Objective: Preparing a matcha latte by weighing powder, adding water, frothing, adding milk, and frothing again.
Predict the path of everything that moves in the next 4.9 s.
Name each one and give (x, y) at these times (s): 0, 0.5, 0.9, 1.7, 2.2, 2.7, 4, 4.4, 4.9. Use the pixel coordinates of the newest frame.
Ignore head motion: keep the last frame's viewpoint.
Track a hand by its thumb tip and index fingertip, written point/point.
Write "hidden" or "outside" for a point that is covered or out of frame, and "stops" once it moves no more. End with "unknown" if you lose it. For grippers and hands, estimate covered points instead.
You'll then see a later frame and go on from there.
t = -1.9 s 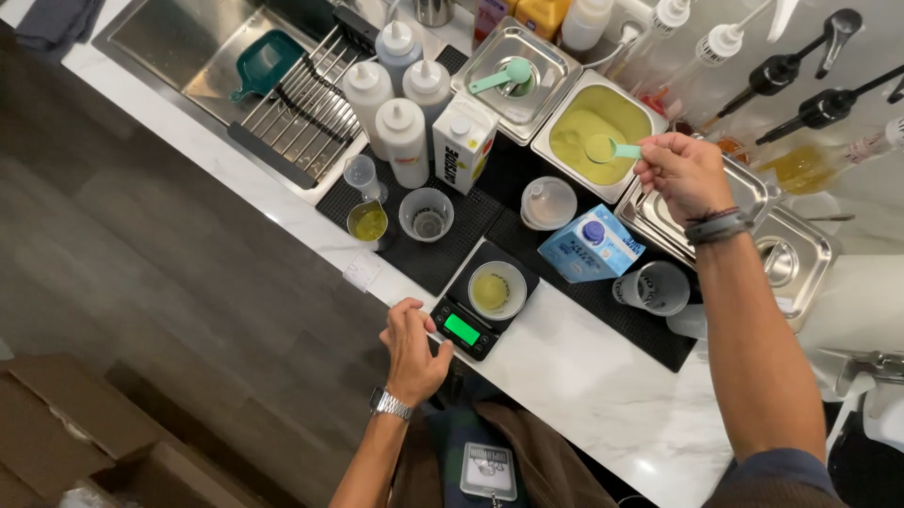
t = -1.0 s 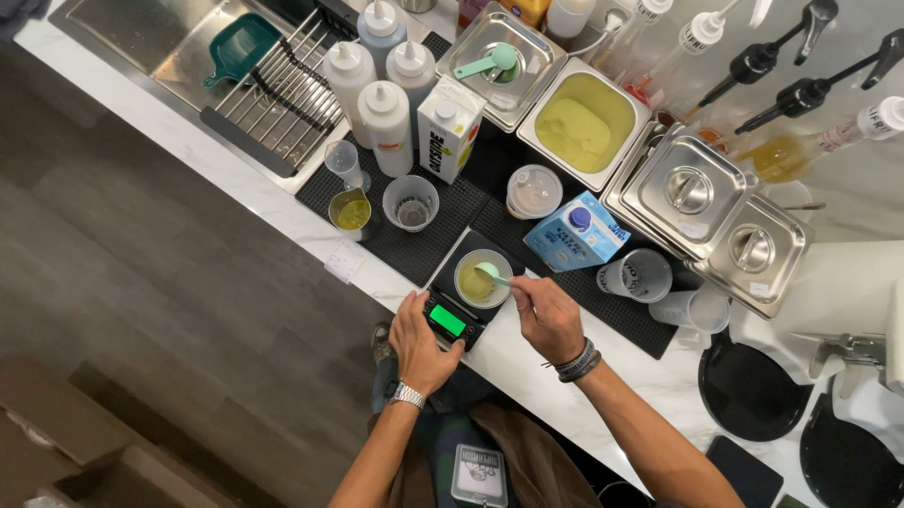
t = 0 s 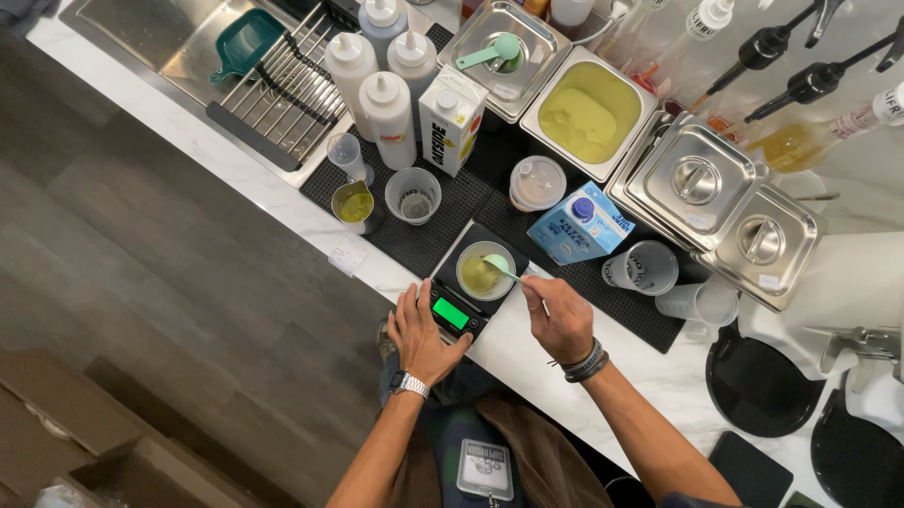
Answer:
mint green measuring scoop: (504, 268) (524, 259) (622, 104) (588, 122) hidden hidden hidden hidden hidden
stainless steel pan lid: (694, 181) (694, 181) (694, 181) (686, 157) (585, 111) (594, 107) stops
squeeze bottle of cream-colored syrup: (352, 75) (352, 75) (352, 75) (352, 75) (352, 75) (352, 75) (782, 119) (565, 274) (562, 267)
left hand: (469, 339)/(426, 280) (467, 340)/(423, 280) (465, 337)/(421, 281) (487, 315)/(442, 262) (502, 301)/(464, 249) (474, 329)/(441, 271) (480, 333)/(431, 269) (482, 335)/(438, 271) (479, 335)/(443, 273)
right hand: (522, 285)/(519, 281) (557, 265)/(549, 259) (653, 105)/(652, 99) (678, 154)/(699, 170) (581, 100)/(610, 112) (373, 56)/(378, 28) (650, 239)/(675, 52) (574, 302)/(506, 252) (565, 292)/(499, 244)

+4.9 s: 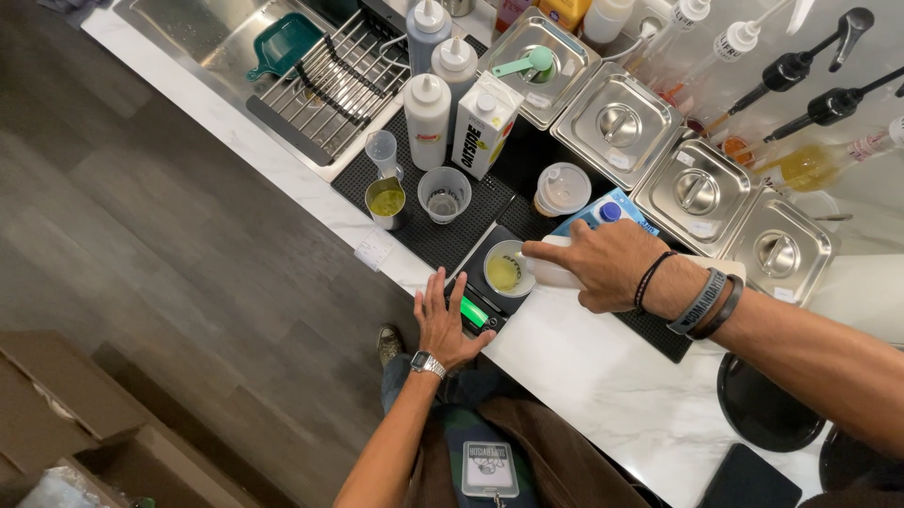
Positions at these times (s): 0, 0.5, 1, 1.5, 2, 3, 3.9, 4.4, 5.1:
clear plastic cup with matcha: (507, 268) (507, 268) (507, 268) (507, 268) (507, 268) (510, 272) outside outside outside
squeeze bottle of cream-colored syrup: (586, 267) (588, 267) (611, 296) (718, 196) outside (403, 84) stops
left hand: (495, 335)/(463, 272) (495, 331)/(462, 271) (494, 332)/(464, 272) (490, 330)/(462, 276) (487, 326)/(454, 272) (521, 298)/(500, 252) outside outside outside
right hand: (588, 291)/(525, 243) (582, 296)/(527, 247) (576, 309)/(538, 245) (810, 248)/(810, 55) outside (522, 79)/(530, 113) outside outside outside

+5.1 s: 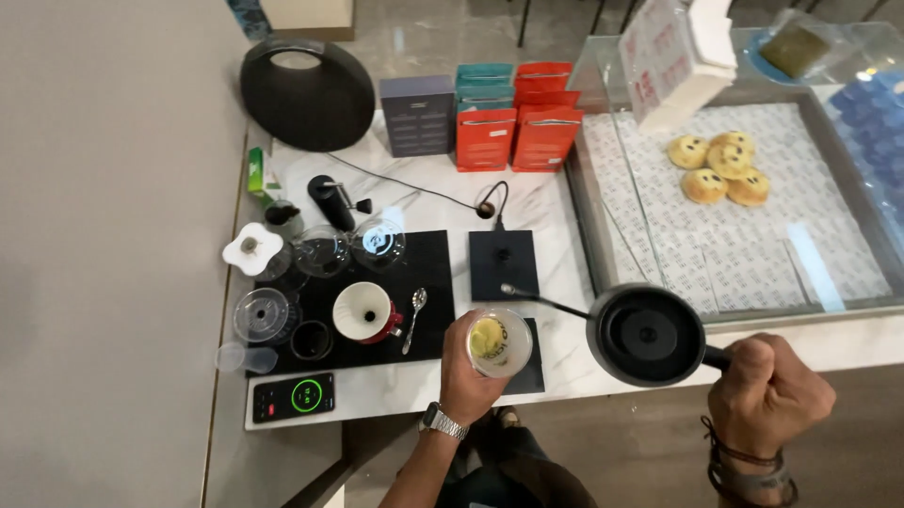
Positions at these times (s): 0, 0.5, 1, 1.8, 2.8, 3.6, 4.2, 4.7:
clear plastic cup with matcha: (496, 341) (539, 357) (541, 359) (493, 350) (540, 382) outside outside outside
black gooseneck kettle: (646, 334) (685, 401) (730, 419) (611, 344) (510, 243) hidden hidden hidden
left hand: (516, 363)/(477, 312) (549, 377)/(524, 327) (553, 379)/(525, 332) (508, 373)/(475, 324) (549, 404)/(528, 347) outside outside outside
right hand: (755, 347)/(729, 367) (695, 395)/(735, 433) (755, 416)/(790, 451) (695, 345)/(663, 377) (562, 284)/(568, 271) outside outside outside

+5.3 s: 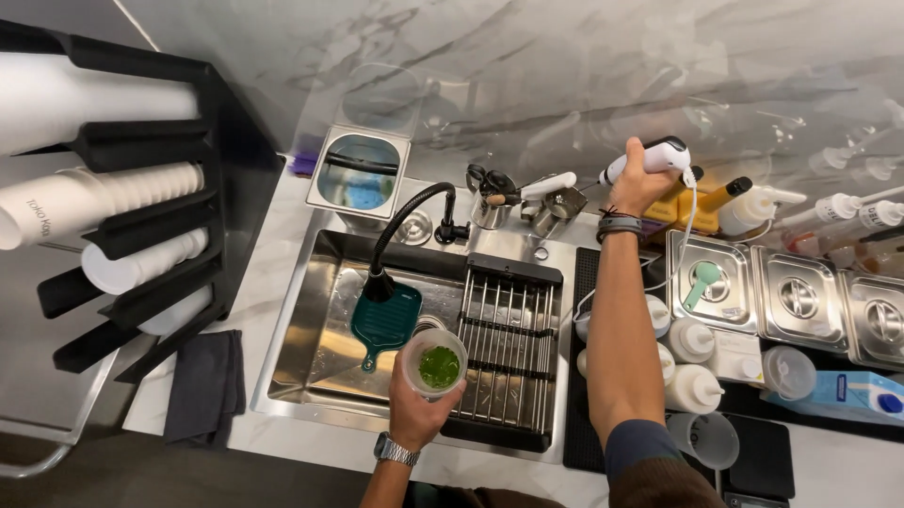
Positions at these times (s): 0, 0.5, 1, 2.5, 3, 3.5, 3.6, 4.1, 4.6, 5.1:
clear plastic cup with matcha: (435, 363) (425, 375) (419, 420) (446, 484) (440, 501) (438, 498) (436, 503) (433, 497) (437, 505) outside
white handheld electric frother: (647, 161) (640, 164) (625, 428) outside outside outside outside outside outside outside
left hand: (464, 383)/(421, 338) (454, 394)/(412, 346) (448, 431)/(408, 387) (463, 484)/(437, 444) (413, 449)/(419, 434) (431, 450)/(437, 435) (424, 468)/(432, 438) (428, 454)/(429, 432) (427, 453)/(431, 437) (430, 462)/(430, 444)
right hand: (636, 140)/(662, 150) (630, 147)/(649, 150) (616, 440)/(648, 376) (463, 500)/(486, 490) (469, 499)/(489, 489) (465, 491)/(485, 478) (465, 493)/(486, 480) (462, 482)/(481, 471) (462, 490)/(482, 478) (469, 486)/(489, 475)

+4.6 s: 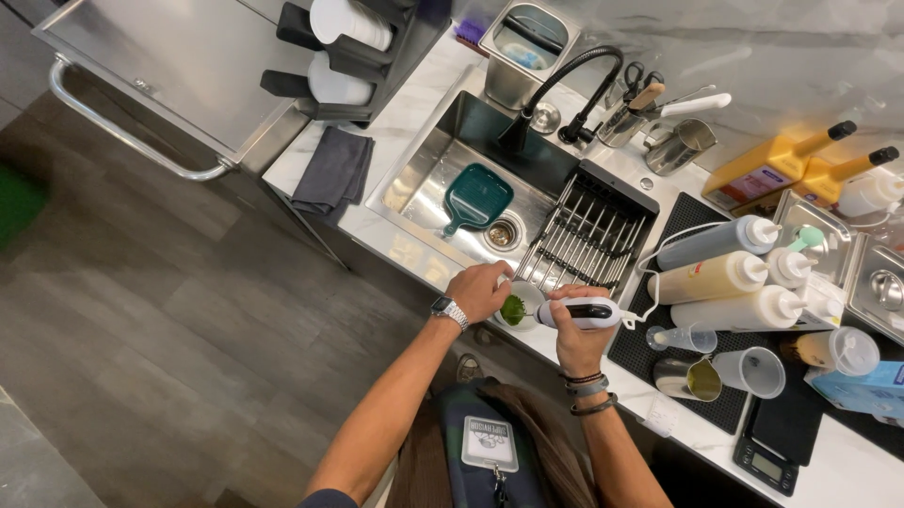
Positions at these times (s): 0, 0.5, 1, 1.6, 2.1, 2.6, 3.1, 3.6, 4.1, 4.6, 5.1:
clear plastic cup with matcha: (518, 305) (519, 306) (519, 302) (521, 302) (539, 282) (570, 239) (598, 198) (567, 181) (574, 204) (584, 230) (630, 341)
white handheld electric frother: (581, 313) (584, 314) (585, 310) (586, 308) (609, 294) (646, 245) (676, 202) (839, 115) (764, 123) (764, 136) (768, 129)
left hand: (506, 284)/(510, 277) (508, 290)/(508, 281) (509, 286)/(508, 277) (526, 333)/(529, 266) (538, 306)/(541, 254) (565, 262)/(571, 207) (600, 222)/(603, 166) (575, 202)/(555, 147) (581, 232)/(564, 168) (592, 261)/(581, 190) (642, 365)/(659, 314)
right hand: (548, 296)/(568, 294) (555, 296)/(574, 294) (555, 291)/(574, 290) (556, 289)/(576, 291) (577, 275)/(597, 276) (616, 224)/(632, 229) (643, 182)/(660, 189) (812, 102)/(859, 109) (752, 111)/(775, 130) (741, 132)/(780, 151) (721, 314)/(687, 313)

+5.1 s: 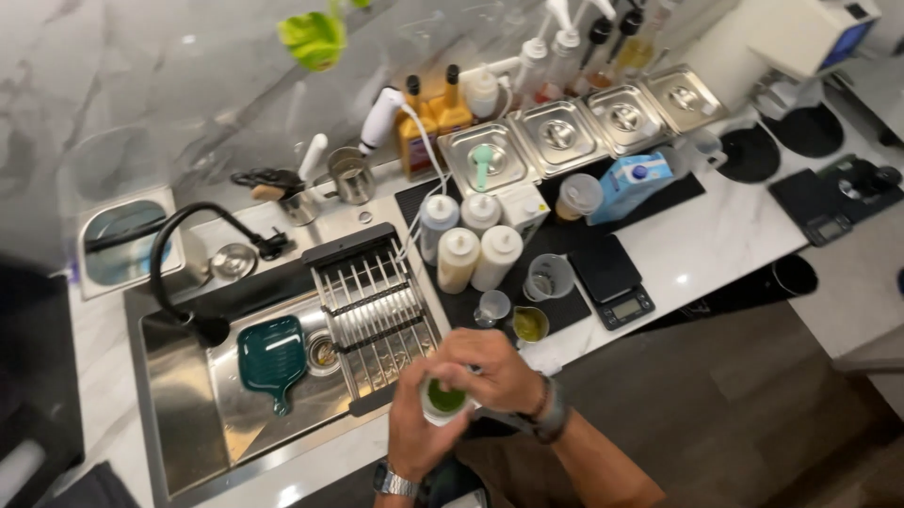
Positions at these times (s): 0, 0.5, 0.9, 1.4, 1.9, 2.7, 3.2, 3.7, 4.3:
clear plastic cup with matcha: (446, 395) (636, 308) (624, 255) stops
blue milk carton: (630, 188) (626, 192) (659, 207) (723, 241) (728, 234) (706, 214) stops
blue carton screw cap: (640, 171) (641, 176) (683, 190) (749, 222) (655, 253) (647, 237) stops
mini fridge door: hidden hidden hidden hidden hidden (655, 322) (614, 415) (602, 466) (612, 462)
left hand: (470, 406)/(436, 364) (649, 329)/(636, 279) (673, 274)/(631, 218) (771, 220)/(753, 220) (679, 245)/(651, 245) (701, 361)/(680, 346) (685, 442)/(678, 451) (631, 483)/(633, 494) (653, 483)/(643, 485)
right hand: (439, 372)/(431, 377) (647, 197)/(664, 149) (698, 211)/(693, 175) (734, 254)/(746, 223) (753, 244)/(788, 211) (802, 393)/(798, 385) (669, 376)/(661, 373) (561, 266)/(559, 259) (585, 317)/(579, 290)

